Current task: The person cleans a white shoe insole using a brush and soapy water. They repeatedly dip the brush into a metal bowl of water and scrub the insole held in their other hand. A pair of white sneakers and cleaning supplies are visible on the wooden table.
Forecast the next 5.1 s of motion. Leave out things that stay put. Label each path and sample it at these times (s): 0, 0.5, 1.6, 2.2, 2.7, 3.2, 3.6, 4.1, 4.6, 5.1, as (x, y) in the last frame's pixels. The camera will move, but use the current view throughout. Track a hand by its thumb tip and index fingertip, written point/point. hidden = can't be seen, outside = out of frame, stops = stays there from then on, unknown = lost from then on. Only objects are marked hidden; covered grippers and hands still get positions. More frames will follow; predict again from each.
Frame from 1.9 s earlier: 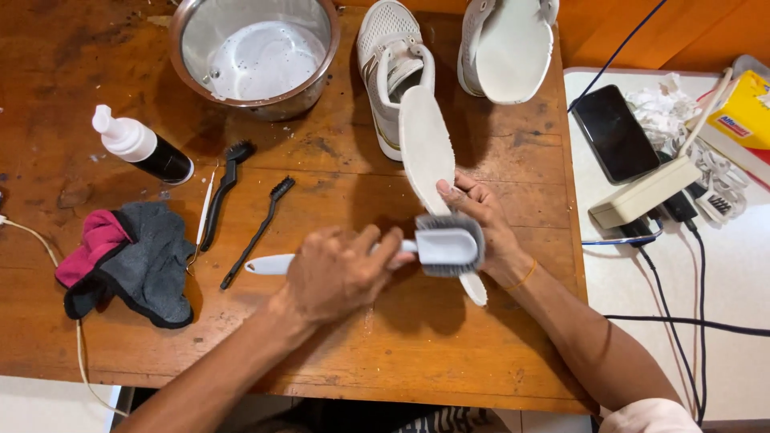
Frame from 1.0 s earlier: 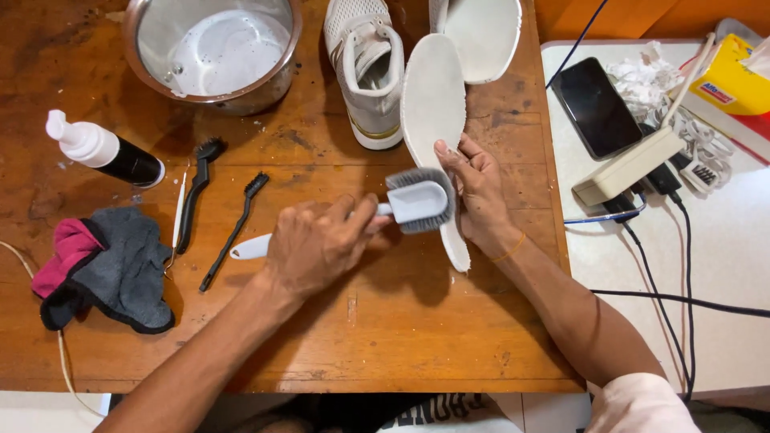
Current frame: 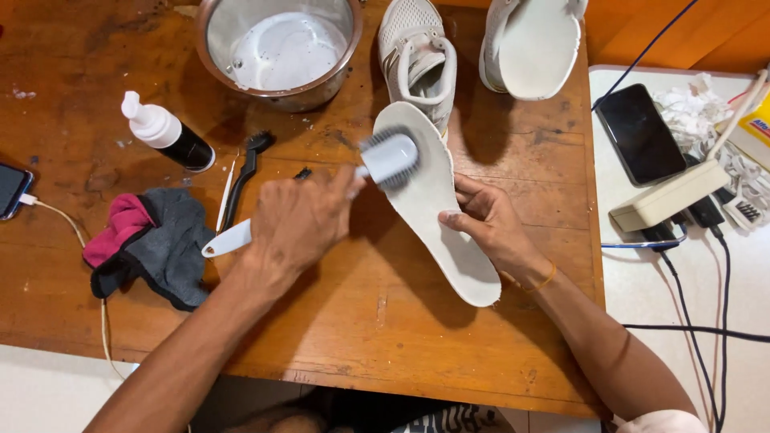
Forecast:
white scrub brush with grey bristles: (361, 173) (359, 141) (381, 141) (397, 179) (372, 132) (363, 125) (345, 138) (365, 166) (355, 166) (370, 185)
left hand: (342, 193)/(342, 191) (356, 150)/(345, 153) (378, 155)/(362, 158) (398, 185)/(374, 194) (367, 154)/(347, 155) (355, 140)/(336, 142) (338, 160)/(328, 136) (360, 183)/(361, 174) (351, 179)/(354, 171) (361, 202)/(361, 191)
right hand: (439, 225)/(429, 172) (440, 228)/(427, 172) (447, 213)/(436, 158) (448, 211)/(439, 158) (444, 218)/(433, 163) (441, 217)/(431, 163) (450, 217)/(430, 163) (452, 222)/(438, 164) (448, 231)/(433, 170) (447, 231)/(432, 168)

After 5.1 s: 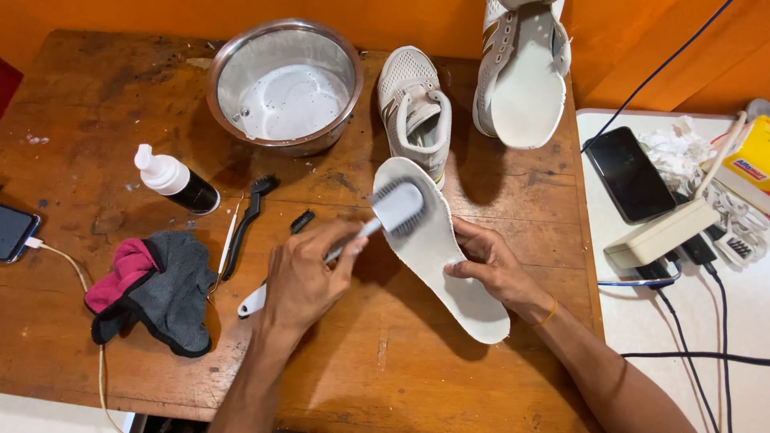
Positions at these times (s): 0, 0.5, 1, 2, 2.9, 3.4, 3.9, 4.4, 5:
white shoe insole: (434, 251) (432, 254) (432, 257) (429, 257) (428, 251) (396, 223) (413, 223) (403, 204) (386, 238)
white scrub brush with grey bristles: (367, 229) (369, 225) (371, 226) (365, 241) (357, 229) (325, 188) (361, 218) (405, 252) (274, 55)
left hand: (358, 246)/(358, 235) (361, 236)/(365, 230) (361, 243)/(362, 236) (354, 251)/(357, 241) (377, 244)/(355, 215) (344, 198)/(346, 200) (354, 227)/(357, 209) (394, 267)/(400, 260) (256, 83)/(259, 59)
right hand: (444, 272)/(428, 210) (442, 276)/(427, 213) (442, 276)/(423, 216) (437, 277)/(421, 214) (442, 281)/(422, 223) (450, 286)/(418, 233) (448, 275)/(424, 204) (443, 277)/(424, 227) (434, 290)/(397, 241)

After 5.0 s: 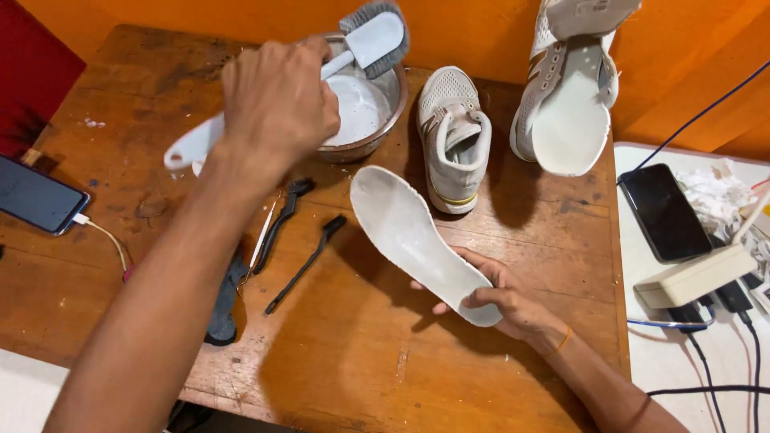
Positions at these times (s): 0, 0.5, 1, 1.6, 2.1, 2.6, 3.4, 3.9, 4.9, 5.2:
white shoe insole: (419, 248) (422, 241) (430, 237) (447, 221) (448, 218) (438, 228) (433, 237) (435, 234) (422, 248) (419, 251)
white scrub brush with grey bristles: (334, 65) (323, 100) (339, 109) (301, 117) (286, 115) (288, 137) (281, 129) (280, 127) (270, 126) (269, 126)
left hand: (315, 89)/(319, 67) (305, 108)/(313, 109) (328, 115)/(323, 114) (294, 143)/(287, 127) (284, 139)/(284, 129) (274, 146)/(278, 137) (267, 143)/(275, 134) (267, 146)/(274, 129) (265, 150)/(273, 134) (261, 147)/(270, 134)
right hand: (463, 305)/(428, 252) (464, 286)/(434, 243) (476, 282)/(439, 237) (484, 272)/(457, 227) (486, 278)/(462, 224) (489, 253)/(448, 233) (478, 263)/(445, 242) (482, 261)/(447, 239) (471, 274)/(432, 253) (467, 276)/(429, 254)

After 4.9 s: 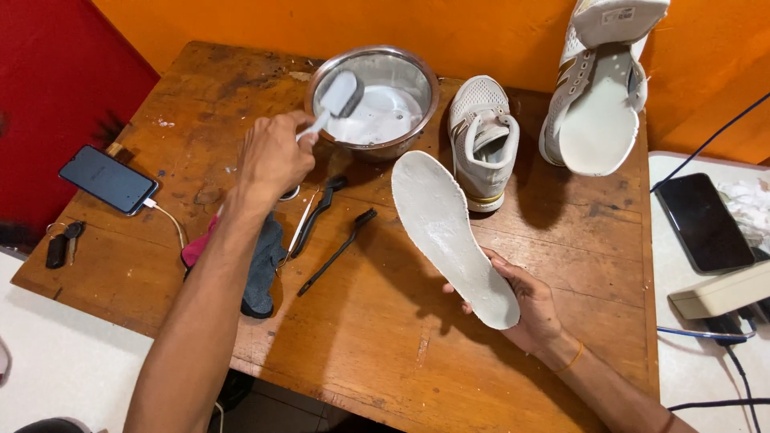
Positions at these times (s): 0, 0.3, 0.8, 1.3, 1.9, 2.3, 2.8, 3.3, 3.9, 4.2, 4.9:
white scrub brush with grey bristles: (318, 124) (317, 124) (311, 115) (327, 132) (318, 116) (328, 115) (328, 133) (328, 125) (323, 110) (327, 137) (317, 76)
left hand: (312, 145)/(320, 132) (309, 142)/(318, 131) (307, 129)/(308, 114) (321, 149)/(320, 146) (308, 132)/(312, 119) (320, 132)/(320, 121) (317, 149)/(315, 142) (318, 144)/(315, 131) (314, 126)/(318, 121) (320, 160)/(326, 149) (312, 95)/(308, 64)

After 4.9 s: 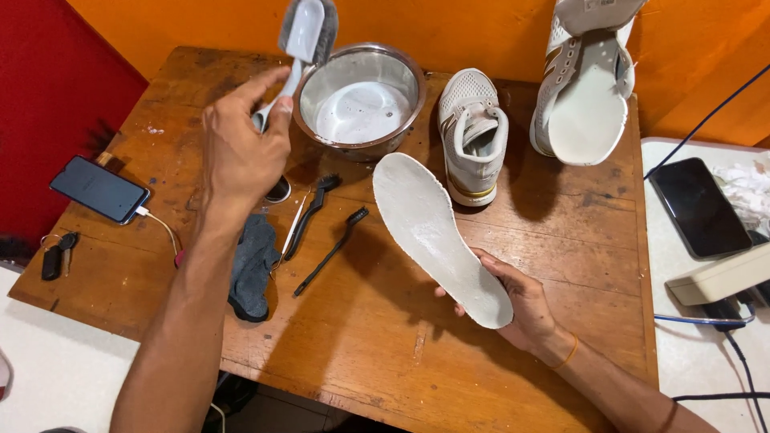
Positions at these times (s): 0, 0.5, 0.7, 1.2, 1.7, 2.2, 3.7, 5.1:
white shoe insole: (436, 241) (437, 242) (434, 240) (434, 242) (432, 243) (435, 242) (466, 216) (492, 224)
white scrub brush with grey bristles: (292, 79) (301, 89) (284, 81) (302, 105) (281, 78) (314, 119) (395, 190) (407, 244)
left hand: (289, 99)/(283, 68) (296, 113)/(306, 81) (277, 105)/(282, 73) (297, 126)/(304, 104) (279, 95)/(272, 69) (300, 131)/(310, 121) (391, 203)/(407, 213) (402, 259)/(413, 248)
right hand: (485, 261)/(449, 246) (483, 263)/(446, 250) (482, 262)/(445, 248) (483, 263)/(443, 249) (482, 264)/(445, 247) (483, 264)/(445, 249) (494, 272)/(474, 224) (536, 263)/(503, 238)

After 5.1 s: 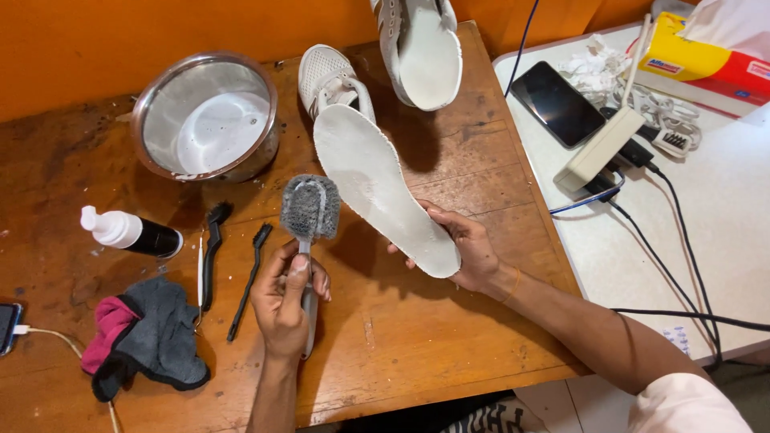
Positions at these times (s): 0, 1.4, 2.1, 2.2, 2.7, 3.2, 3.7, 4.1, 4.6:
white shoe insole: (380, 192) (400, 172) (389, 170) (388, 176) (396, 170) (394, 172) (391, 169) (391, 187) (387, 188)
white scrub brush with grey bristles: (304, 247) (305, 243) (363, 229) (370, 240) (378, 252) (388, 273) (387, 265) (396, 286) (395, 289)
left hand: (304, 263)/(313, 248) (306, 259)/(316, 236) (358, 242)/(360, 217) (364, 252)/(367, 231) (390, 259)/(398, 235) (399, 281)/(410, 263) (394, 277)/(404, 262) (397, 296)/(413, 277) (395, 297)/(413, 280)
right hand: (430, 213)/(397, 201) (447, 203)/(411, 189) (444, 214)/(407, 193) (443, 214)/(411, 192) (447, 213)/(421, 195) (441, 209)/(415, 193) stops

